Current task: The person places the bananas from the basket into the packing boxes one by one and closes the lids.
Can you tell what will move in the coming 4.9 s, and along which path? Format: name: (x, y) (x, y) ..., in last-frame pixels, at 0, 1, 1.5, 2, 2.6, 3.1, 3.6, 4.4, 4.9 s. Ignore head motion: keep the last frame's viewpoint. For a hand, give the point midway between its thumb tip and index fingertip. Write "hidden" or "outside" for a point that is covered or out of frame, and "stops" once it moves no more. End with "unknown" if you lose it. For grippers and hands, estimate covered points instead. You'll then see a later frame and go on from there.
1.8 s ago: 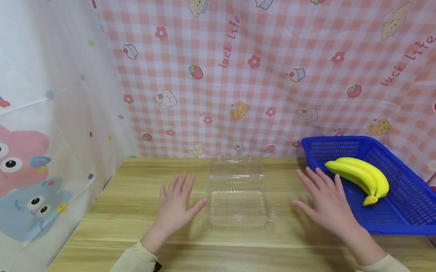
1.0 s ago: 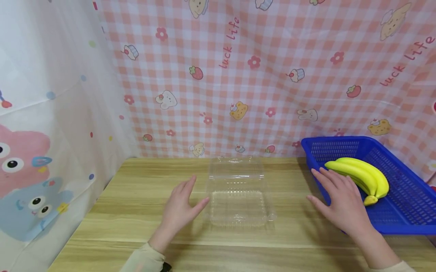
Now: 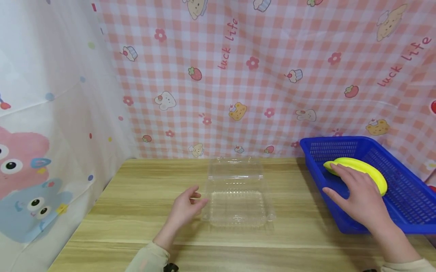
bunch of yellow bananas: (361, 168) (361, 168) (361, 168) (361, 168) (361, 168) (361, 168) (361, 168) (349, 170) (347, 169)
right hand: (320, 176) (338, 166) (340, 161) (341, 154) (339, 150) (339, 149) (335, 151) (332, 159) (331, 163)

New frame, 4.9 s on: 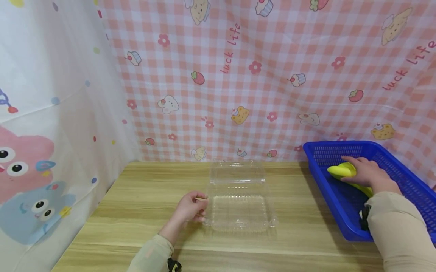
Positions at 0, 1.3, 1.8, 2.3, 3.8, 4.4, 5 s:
bunch of yellow bananas: (351, 174) (353, 175) (353, 170) (355, 166) (349, 154) (336, 151) (315, 157)
right hand: (335, 167) (336, 170) (336, 163) (336, 157) (330, 143) (316, 142) (295, 150)

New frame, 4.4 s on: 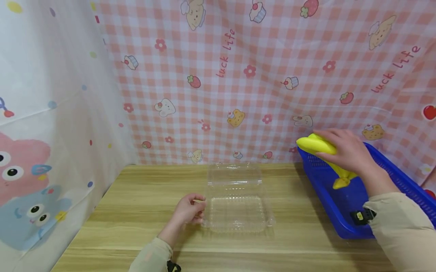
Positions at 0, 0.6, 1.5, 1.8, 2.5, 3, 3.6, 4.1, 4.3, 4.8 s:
bunch of yellow bananas: (328, 152) (307, 158) (264, 172) (253, 176) (239, 188) (235, 198) (233, 205) stops
right hand: (310, 143) (289, 151) (249, 166) (238, 171) (226, 183) (223, 194) (221, 202) (221, 206) stops

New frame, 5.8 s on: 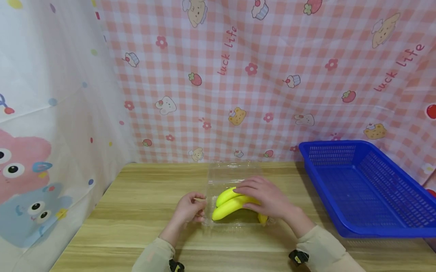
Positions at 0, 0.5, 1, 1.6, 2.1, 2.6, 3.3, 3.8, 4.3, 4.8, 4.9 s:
left hand: (206, 197) (206, 197) (207, 197) (206, 196) (202, 184) (204, 179) (206, 175) stops
right hand: (236, 196) (247, 190) (259, 184) (264, 180) (266, 177) (266, 174) (263, 173) (261, 173) (258, 173) stops

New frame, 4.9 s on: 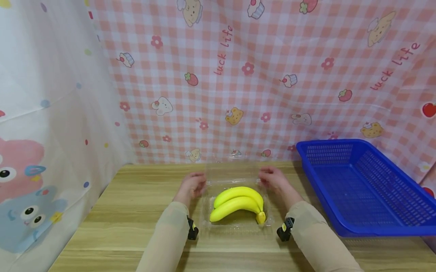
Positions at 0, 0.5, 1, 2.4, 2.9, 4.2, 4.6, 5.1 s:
left hand: (205, 174) (205, 171) (204, 171) (203, 179) (202, 183) (202, 188) stops
right hand: (255, 170) (257, 167) (258, 167) (262, 175) (264, 181) (264, 187) stops

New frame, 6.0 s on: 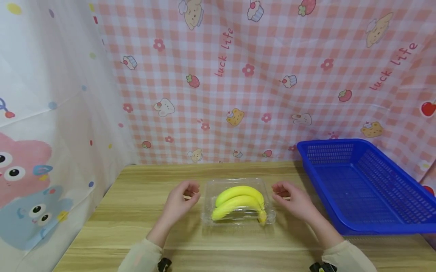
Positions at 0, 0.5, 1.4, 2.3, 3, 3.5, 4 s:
left hand: (199, 188) (198, 195) (200, 205) (204, 208) stops
right hand: (269, 189) (271, 194) (269, 201) (267, 205) (266, 208) stops

